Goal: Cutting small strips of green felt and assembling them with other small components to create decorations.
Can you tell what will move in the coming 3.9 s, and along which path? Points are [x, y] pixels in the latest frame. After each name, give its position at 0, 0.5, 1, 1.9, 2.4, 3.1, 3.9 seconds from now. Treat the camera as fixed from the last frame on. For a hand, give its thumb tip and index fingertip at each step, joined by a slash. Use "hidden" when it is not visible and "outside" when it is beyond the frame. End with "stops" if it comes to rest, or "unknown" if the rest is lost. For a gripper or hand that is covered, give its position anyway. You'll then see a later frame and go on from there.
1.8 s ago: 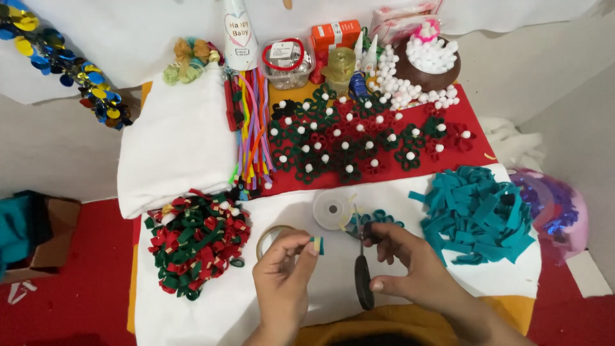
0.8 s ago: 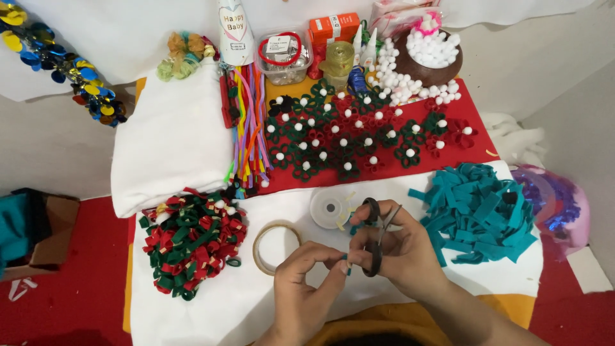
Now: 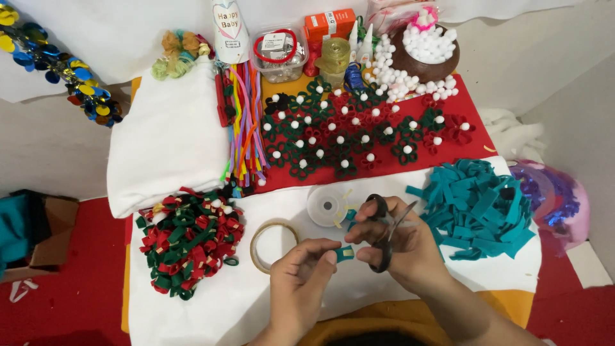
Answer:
black-handled scissors: [389, 229] [387, 232] [389, 233] [379, 238] [382, 237] [390, 239] [381, 257]
small teal felt loop: [344, 254] [344, 253] [344, 253] [347, 258] [349, 261] [345, 261] [342, 266]
right hand: [362, 258]/[369, 212] [357, 265]/[366, 214] [361, 261]/[371, 215] [358, 265]/[368, 222] [358, 266]/[363, 223] [362, 266]/[370, 221] [352, 274]/[362, 232]

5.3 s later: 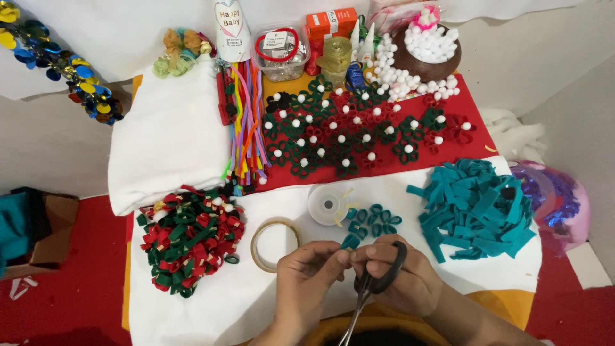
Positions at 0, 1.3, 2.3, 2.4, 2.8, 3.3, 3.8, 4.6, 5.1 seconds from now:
black-handled scissors: [368, 286] [356, 265] stops
small teal felt loop: [350, 243] [327, 246] [353, 270] [353, 268] [324, 247] [316, 242] [318, 244] [320, 240] [323, 240]
left hand: [343, 257]/[343, 251] [326, 262]/[317, 257] [351, 279]/[350, 250] [351, 278]/[350, 250] [322, 258]/[314, 230] [319, 252]/[322, 236] [321, 249]/[323, 241] [321, 248]/[322, 237] [323, 248]/[327, 236]
right hand: [357, 269]/[371, 264] [374, 270]/[375, 267] [375, 274]/[374, 273] [377, 272]/[376, 271] [394, 257]/[393, 255] [353, 196]/[356, 193] [336, 191]/[344, 188] [340, 188]/[346, 188] [337, 188]/[344, 163]

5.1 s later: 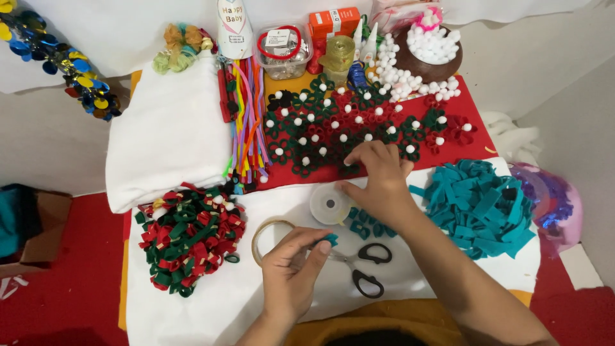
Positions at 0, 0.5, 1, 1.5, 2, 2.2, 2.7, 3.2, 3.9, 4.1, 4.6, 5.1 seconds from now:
small teal felt loop: [329, 240] [333, 244] [334, 249] [334, 248] [340, 247] [341, 248] [341, 252] [352, 268] [338, 260] [338, 258] [334, 257] [334, 254]
narrow strip of pale yellow tape: hidden hidden hidden hidden hidden hidden hidden hidden [355, 204] [355, 204] [355, 204] [354, 190]
left hand: [329, 248]/[332, 235] [330, 251]/[326, 236] [330, 254]/[322, 243] [331, 255]/[322, 248] [338, 257]/[335, 246] [338, 257]/[334, 247] [339, 259]/[340, 247] [348, 272]/[351, 267] [336, 263]/[335, 256] [337, 260]/[338, 254] [333, 261]/[337, 255] [333, 257]/[335, 251]
right hand: [342, 189]/[349, 164] [344, 257]/[342, 248] [346, 252]/[340, 251] [341, 258]/[338, 250] [351, 253]/[345, 243] [350, 261]/[352, 250] [352, 260]/[352, 253] [360, 275]/[362, 272] [389, 216]/[390, 210] [381, 213]/[380, 208] [370, 201]/[370, 196] [358, 191]/[360, 191]

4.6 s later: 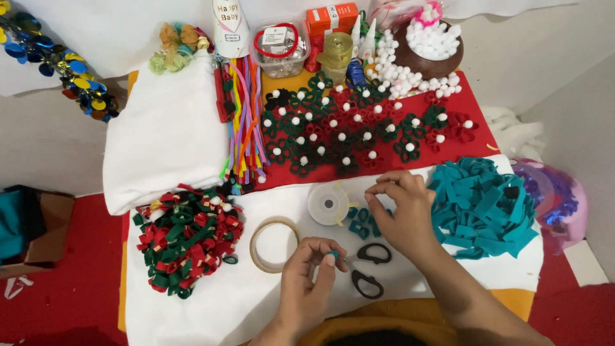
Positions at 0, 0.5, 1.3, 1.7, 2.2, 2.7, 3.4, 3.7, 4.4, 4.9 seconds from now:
small teal felt loop: [332, 257] [333, 254] [342, 252] [328, 243] [334, 248] [337, 252] [337, 249] [340, 248] [342, 251] [342, 254]
narrow strip of pale yellow tape: [354, 204] [353, 188] [344, 245] [335, 240] [337, 251] [338, 249] [340, 247] [340, 241] [343, 246] [347, 245]
left hand: [331, 261]/[335, 255] [331, 257]/[334, 251] [337, 255]/[336, 248] [325, 251]/[325, 242] [330, 256]/[328, 246] [335, 259]/[333, 249] [333, 257]/[331, 248] [335, 257]/[334, 247] stops
right hand: [370, 199]/[369, 194] [357, 189]/[359, 189] [354, 243]/[350, 239] [355, 244]/[342, 241] [348, 247]/[346, 242] [345, 251]/[342, 241] [348, 255]/[343, 241] [345, 260]/[341, 244] [351, 264]/[344, 248] [349, 258]/[349, 248]

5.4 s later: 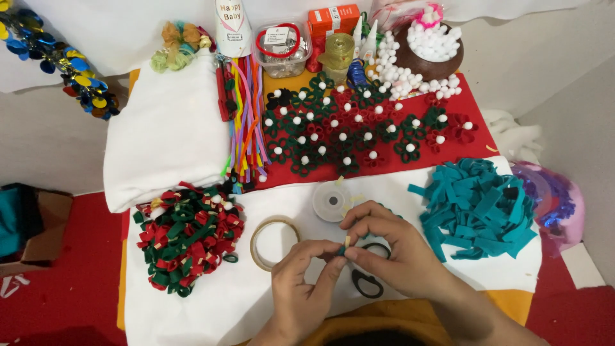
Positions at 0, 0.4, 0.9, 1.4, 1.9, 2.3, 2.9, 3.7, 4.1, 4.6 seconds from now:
black-handled scissors: [356, 264] [356, 264] [366, 261] [386, 290] [388, 290] [383, 271] [357, 266] [343, 265] stops
small teal felt loop: [343, 250] [336, 245] [332, 246] [351, 269] [353, 268] [352, 268] [349, 266] [350, 256] [354, 260] [351, 253]
narrow strip of pale yellow tape: [347, 241] [338, 237] [335, 238] [355, 263] [354, 264] [352, 263] [352, 261] hidden hidden hidden
left hand: [341, 262]/[336, 248] [332, 254]/[331, 245] [330, 255]/[327, 247] [345, 276]/[342, 271] [347, 276]/[344, 273] [346, 274]/[343, 271] [344, 272]/[344, 264] [346, 265]/[345, 255] [347, 268]/[349, 260] [349, 267]/[340, 237]
right hand: [351, 255]/[350, 250] [363, 246]/[366, 240] [380, 284]/[379, 260] [396, 327]/[392, 308] [388, 331]/[401, 306] [388, 310]/[404, 289] [361, 275]/[364, 254] [360, 260]/[356, 250] [364, 271]/[358, 261] [363, 253]/[357, 248]

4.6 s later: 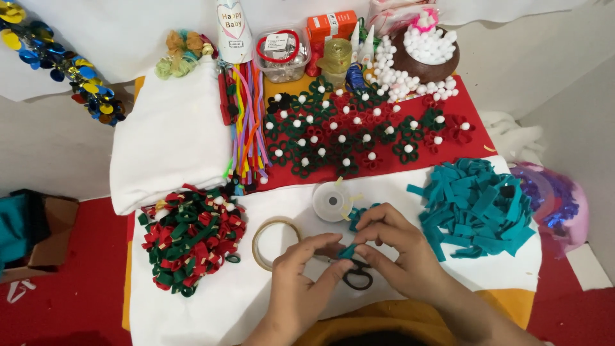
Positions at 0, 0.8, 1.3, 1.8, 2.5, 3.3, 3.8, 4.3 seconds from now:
small teal felt loop: [348, 252] [379, 218] [363, 197] [361, 197] [361, 197] [361, 197] [361, 197] hidden
left hand: [348, 266]/[339, 237] [337, 259]/[330, 228] [330, 255]/[326, 231] [320, 249]/[316, 239] [290, 240]/[289, 227] [307, 235]/[295, 208] [296, 230]/[294, 204] [288, 230]/[288, 213]
right hand: [361, 252]/[355, 248] [379, 231]/[381, 220] [371, 203]/[375, 199] [379, 211]/[385, 210] [320, 252]/[318, 246] [311, 253]/[314, 246] [362, 219]/[359, 219] [340, 205]/[335, 206]

